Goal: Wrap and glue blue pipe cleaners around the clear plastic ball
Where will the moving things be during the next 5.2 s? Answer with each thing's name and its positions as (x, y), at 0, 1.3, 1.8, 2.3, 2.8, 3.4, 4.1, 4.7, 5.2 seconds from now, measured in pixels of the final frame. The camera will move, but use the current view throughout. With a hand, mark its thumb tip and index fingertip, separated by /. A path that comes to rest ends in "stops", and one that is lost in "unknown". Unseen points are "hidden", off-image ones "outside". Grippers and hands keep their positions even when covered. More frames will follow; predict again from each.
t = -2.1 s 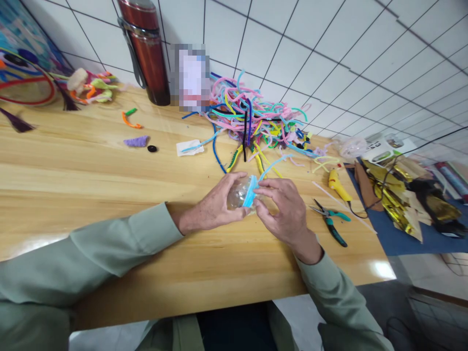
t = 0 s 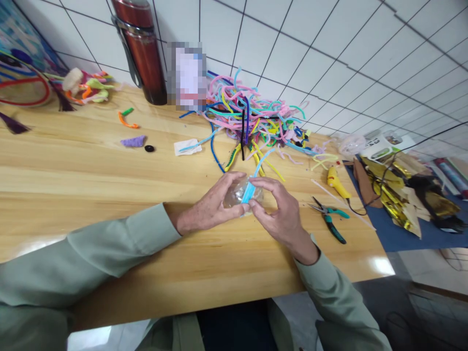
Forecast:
clear plastic ball: (244, 195) (245, 196) (262, 224) (262, 217) (263, 208) (257, 198) (252, 200) (253, 201) (243, 193)
light blue pipe cleaner: (255, 175) (262, 174) (288, 187) (284, 181) (286, 168) (275, 157) (271, 161) (270, 165) (254, 164)
translucent hot glue stick: (323, 189) hidden (204, 136) (179, 140) (167, 119) (172, 122) (174, 124) hidden hidden
small white paper with blue strip: (188, 147) (188, 147) (188, 147) (188, 147) (188, 147) (204, 154) (213, 154) stops
left hand: (248, 208)/(248, 177) (249, 208)/(247, 179) (273, 258)/(268, 189) (270, 252)/(266, 180) (270, 248)/(265, 168) (265, 230)/(259, 163) (266, 223)/(259, 171) (261, 217)/(254, 173) (252, 201)/(241, 174)
right hand: (253, 199)/(249, 184) (342, 180)/(341, 184) (218, 146)/(215, 149) (199, 160)/(199, 155) (195, 128)/(191, 128) (210, 141)/(214, 126) (220, 145)/(225, 128) (220, 151)/(216, 143) (294, 163)/(285, 167)

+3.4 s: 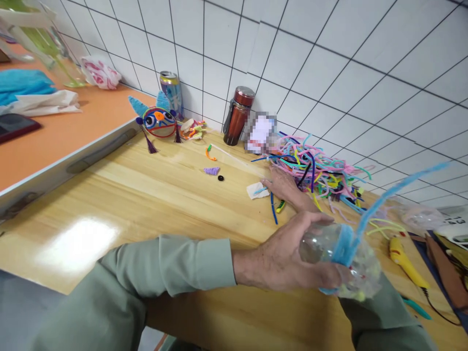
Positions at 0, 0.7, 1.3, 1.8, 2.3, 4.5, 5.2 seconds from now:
clear plastic ball: (339, 259) (334, 259) (328, 259) (302, 242) (303, 249) (305, 251) (297, 238)
light blue pipe cleaner: (362, 226) (358, 229) (349, 229) (317, 217) (319, 228) (322, 237) (307, 210)
small white paper with blue strip: (257, 190) (269, 194) stops
left hand: (361, 299)/(334, 223) (361, 292)/(336, 231) (343, 281)/(325, 229) (314, 255)/(299, 221) (310, 263)/(304, 228) (310, 275)/(305, 231) (300, 247)/(289, 215)
right hand: (263, 180)/(267, 168) (271, 185)/(277, 171) (273, 192)/(269, 183) (360, 227)/(345, 227) (346, 238)/(337, 250) (327, 251)/(313, 244) (329, 245)/(307, 236)

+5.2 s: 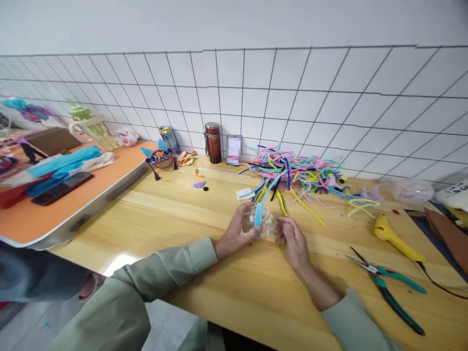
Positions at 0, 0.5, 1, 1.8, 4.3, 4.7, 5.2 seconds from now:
clear plastic ball: (260, 221) (251, 215) (252, 215) (262, 226) (262, 231) (264, 229) (260, 229)
light blue pipe cleaner: (265, 198) (254, 199) (256, 194) (271, 208) (276, 220) stops
left hand: (261, 228)/(254, 205) (257, 221)/(246, 201) (257, 222)/(247, 201) (267, 238)/(262, 212) (267, 248)/(268, 216) (268, 245)/(266, 213) (264, 243)/(265, 214)
right hand: (284, 222)/(277, 222) (283, 223)/(276, 222) (283, 225)/(276, 224) (286, 226)/(281, 226) (287, 231)/(282, 235) (286, 231)/(280, 230) (281, 219)/(280, 219)

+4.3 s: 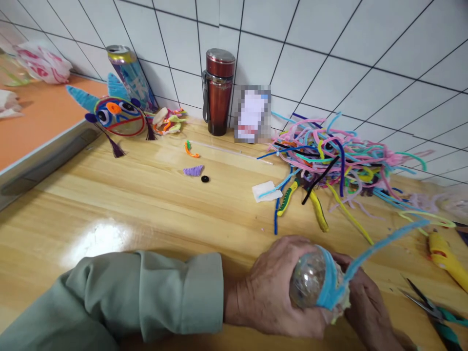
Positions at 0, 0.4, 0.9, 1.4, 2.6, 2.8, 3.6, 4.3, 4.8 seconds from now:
clear plastic ball: (317, 282) (320, 276) (315, 280) (312, 269) (312, 279) (310, 275) (310, 279) (313, 278) (317, 286)
light blue pipe cleaner: (351, 270) (348, 264) (347, 266) (339, 251) (343, 266) (344, 269) (338, 264) (333, 259) (340, 268)
left hand: (337, 327)/(328, 256) (328, 308)/(326, 249) (326, 309)/(326, 255) (323, 298)/(319, 245) (316, 301)/(321, 251) (313, 299)/(321, 254) (315, 301)/(328, 254) (314, 305)/(329, 257) (312, 320)/(340, 271)
right hand: (345, 271)/(321, 260) (342, 268)/(317, 252) (349, 261)/(336, 252) (335, 262)/(327, 255) (333, 275)/(326, 270) (333, 275)/(330, 273) (330, 269)/(328, 263) (330, 265)/(315, 237) (336, 279)/(313, 240)

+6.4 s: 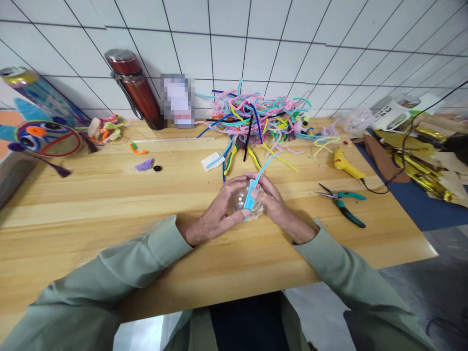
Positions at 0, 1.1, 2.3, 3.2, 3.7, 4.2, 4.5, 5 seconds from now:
right hand: (250, 191)/(245, 177) (247, 199)/(244, 176) (252, 190)/(256, 187) (252, 191)/(254, 187) (248, 195)/(252, 191) (250, 193)/(252, 189) stops

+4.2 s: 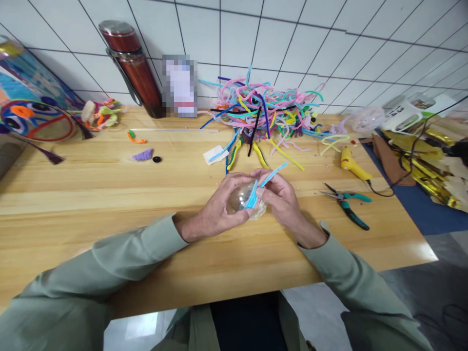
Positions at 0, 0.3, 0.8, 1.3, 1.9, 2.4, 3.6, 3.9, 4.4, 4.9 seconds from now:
light blue pipe cleaner: (260, 186) (260, 188) (260, 186) (258, 189) (257, 190) (259, 187) (257, 186) (258, 185) (257, 192) (260, 214)
left hand: (252, 212)/(257, 183) (252, 214)/(255, 184) (252, 213)/(255, 178) (245, 200)/(254, 179) (238, 180)/(233, 181) (253, 209)/(250, 181) (252, 212)/(255, 178) (252, 218)/(255, 177) (251, 212)/(253, 174) (250, 213)/(252, 175)
right hand: (256, 191)/(258, 186) (257, 188)/(259, 185) (256, 188)/(260, 184) (254, 190)/(259, 187) (254, 190)/(257, 187) (256, 189)/(258, 188) (255, 185)/(257, 184) (257, 182)/(258, 181) (257, 200)/(259, 193) (253, 214)/(250, 213)

